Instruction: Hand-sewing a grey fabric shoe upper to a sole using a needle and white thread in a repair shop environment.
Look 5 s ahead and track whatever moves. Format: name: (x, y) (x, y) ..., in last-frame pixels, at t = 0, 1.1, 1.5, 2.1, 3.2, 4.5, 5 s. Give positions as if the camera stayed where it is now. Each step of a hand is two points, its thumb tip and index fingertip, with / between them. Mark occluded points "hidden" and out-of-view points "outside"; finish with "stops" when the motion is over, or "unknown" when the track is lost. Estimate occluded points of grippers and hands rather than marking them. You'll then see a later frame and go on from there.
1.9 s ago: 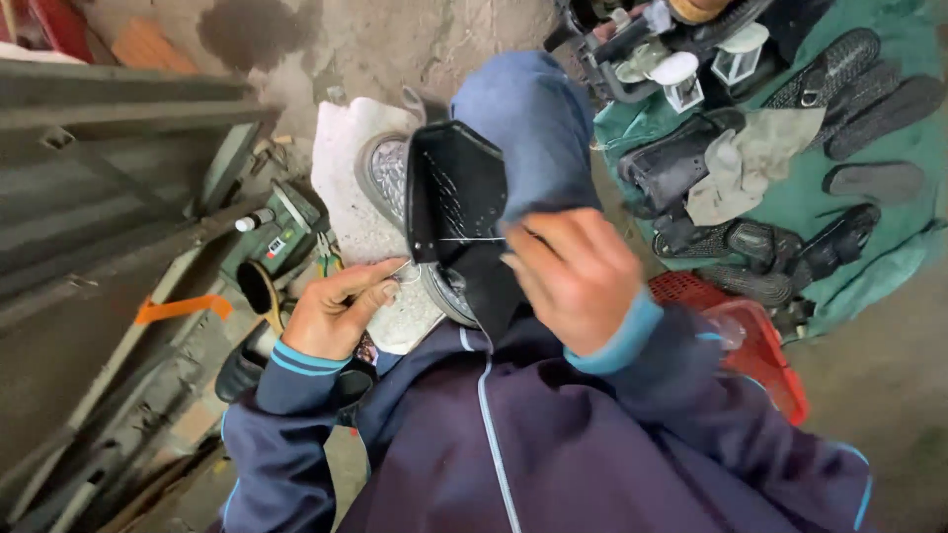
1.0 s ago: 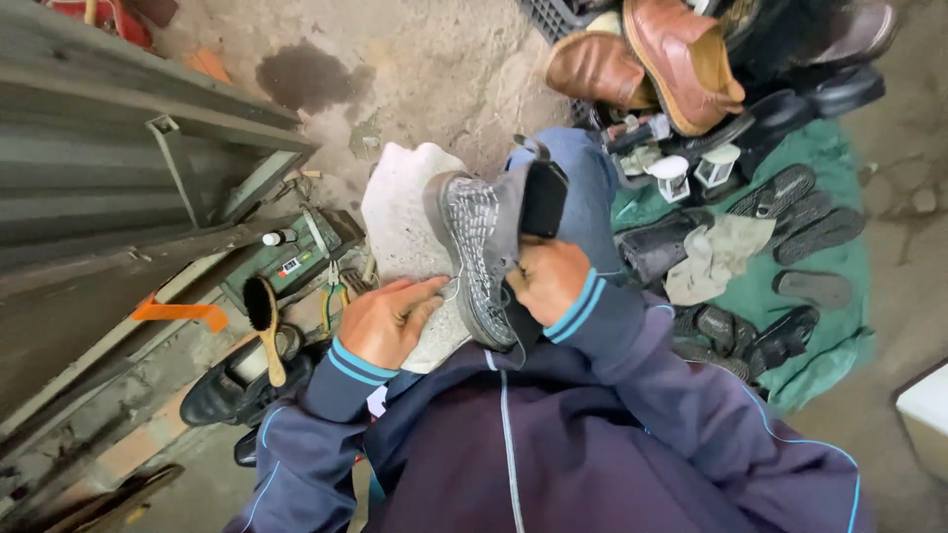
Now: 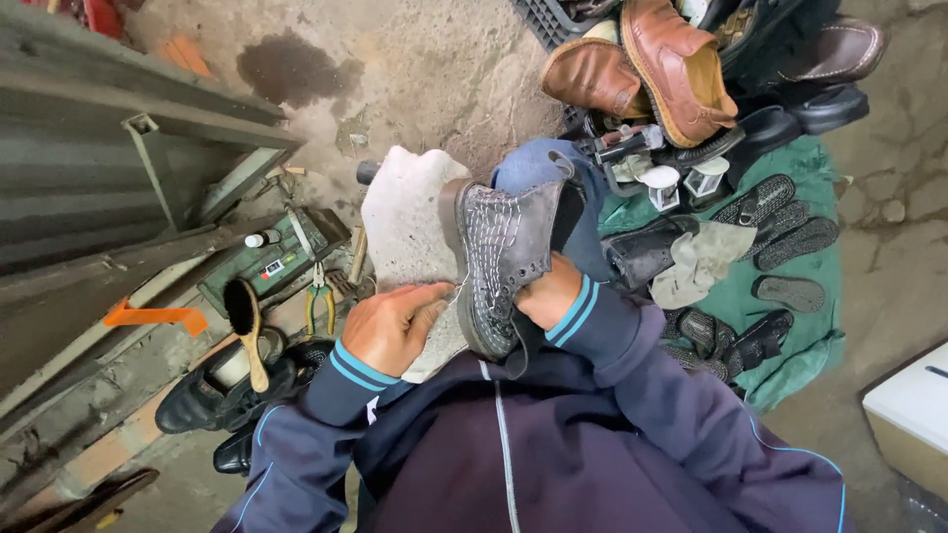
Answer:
wooden-handled sewing awl: (441, 296) (452, 284) (450, 288) hidden (408, 334) (404, 314) (404, 315)
white thread: (461, 281) (463, 275) (468, 273) (449, 298) (464, 297) (456, 288) (460, 296)
left hand: (441, 300)/(450, 285) (467, 290)/(441, 301) (473, 295)/(433, 307) (419, 313)/(412, 312) (403, 328)/(426, 319) (430, 299)/(436, 270) (435, 305)/(433, 327)
right hand: (522, 269)/(525, 273) (510, 292)/(526, 307) (516, 290)/(512, 289) (463, 301)/(505, 277) (593, 307)/(612, 333) (476, 314)/(524, 322) (465, 309)/(513, 310)

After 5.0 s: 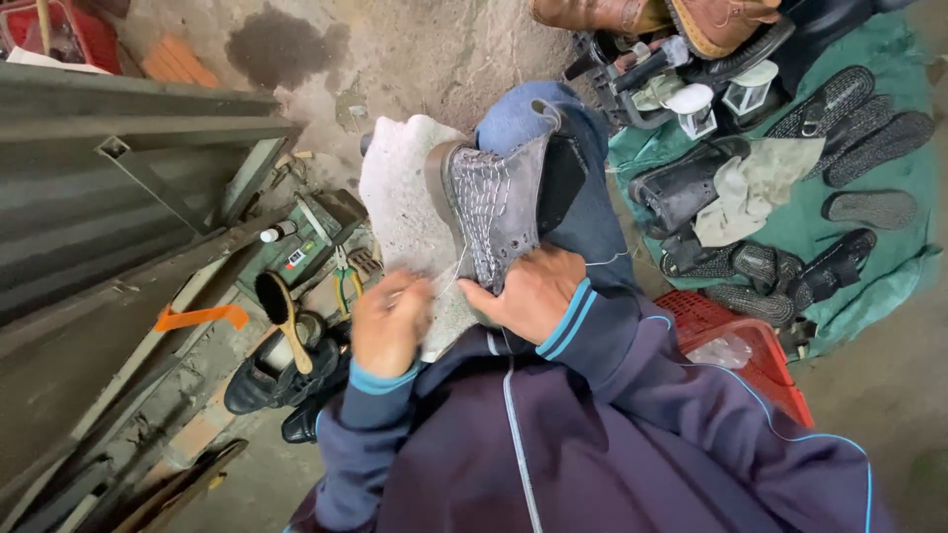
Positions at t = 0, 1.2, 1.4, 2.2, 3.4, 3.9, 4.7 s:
wooden-handled sewing awl: (394, 301) (420, 315) (423, 325) (430, 312) (359, 334) (361, 331) (366, 331)
left hand: (426, 286)/(427, 309) (442, 300)/(430, 302) (459, 306)/(444, 307) (449, 302)/(445, 297) (384, 314)/(372, 353) stops
right hand: (458, 285)/(513, 278) (628, 251)/(642, 274) (637, 237)/(644, 236) (535, 265)/(548, 259) (553, 269)/(570, 286) (550, 274)/(550, 272) (599, 230)/(601, 273)

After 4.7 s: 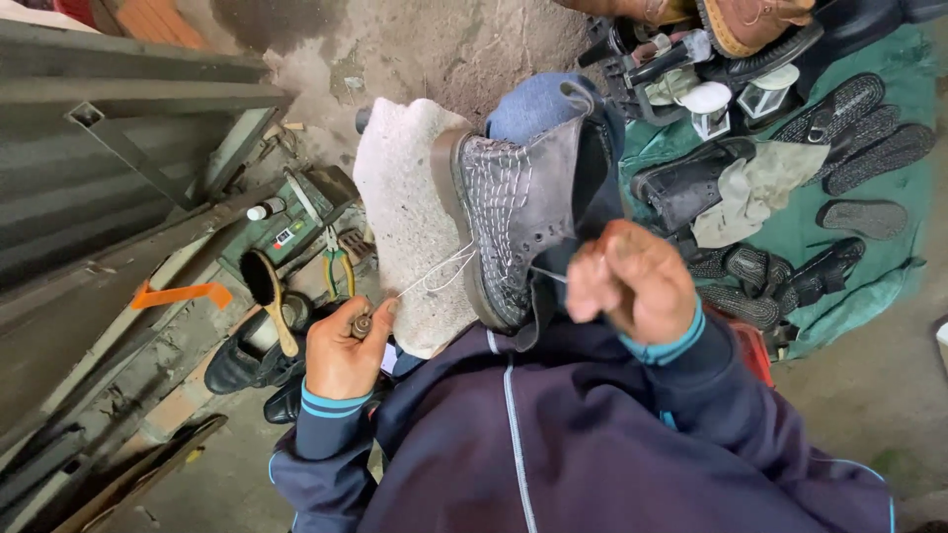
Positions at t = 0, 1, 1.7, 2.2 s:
wooden-handled sewing awl: (361, 323) (432, 298) (448, 297) (451, 298)
white thread: (443, 271) (566, 233) (541, 263) (556, 274)
left hand: (386, 304)/(360, 346) (452, 280)/(457, 268) (459, 281)/(464, 273) (460, 281)/(461, 270)
right hand: (617, 238)/(614, 282) (567, 255)/(571, 247) (592, 249)/(598, 281) (571, 304)/(585, 310)

